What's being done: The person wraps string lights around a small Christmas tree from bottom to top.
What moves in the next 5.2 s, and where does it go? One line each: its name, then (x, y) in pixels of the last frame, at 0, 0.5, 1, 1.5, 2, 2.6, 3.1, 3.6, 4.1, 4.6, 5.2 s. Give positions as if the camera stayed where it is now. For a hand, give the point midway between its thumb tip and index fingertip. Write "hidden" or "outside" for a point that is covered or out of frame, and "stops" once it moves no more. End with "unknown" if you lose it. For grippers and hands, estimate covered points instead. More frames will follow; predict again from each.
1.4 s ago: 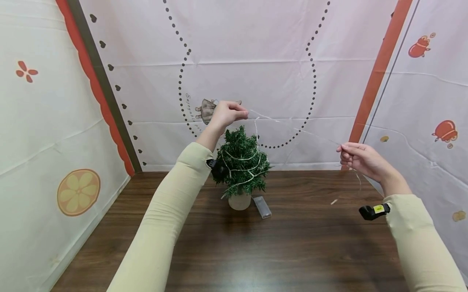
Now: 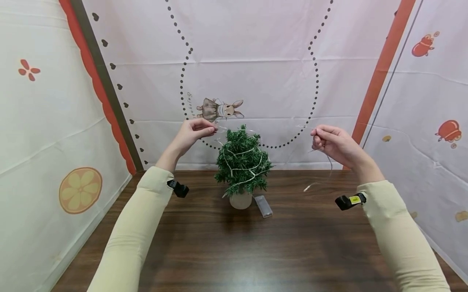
white string lights: (250, 150) (252, 147) (252, 153) (254, 153) (259, 155) (268, 162) (269, 162) (267, 160) (267, 151) (256, 146) (251, 148)
left hand: (211, 129) (207, 138) (210, 144) (219, 141) (241, 137) (294, 144) (311, 153) (301, 145) (280, 126) (257, 116) (232, 117)
right hand: (313, 135) (313, 148) (316, 162) (323, 161) (323, 158) (323, 157) (320, 158) (318, 161) (325, 159) (321, 154) (300, 141)

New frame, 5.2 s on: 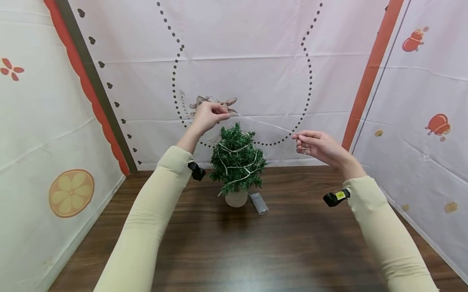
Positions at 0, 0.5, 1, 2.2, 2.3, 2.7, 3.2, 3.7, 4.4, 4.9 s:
white string lights: (246, 146) (243, 148) (241, 149) (239, 149) (239, 149) (239, 149) (237, 155) (236, 163) stops
left hand: (226, 115) (214, 119) (210, 119) (198, 130) (198, 133) (196, 138) (192, 142) (196, 147) (204, 149) (203, 145)
right hand: (294, 138) (278, 135) (272, 129) (266, 143) (265, 146) (264, 161) (264, 170) (263, 173) (271, 161) (273, 162)

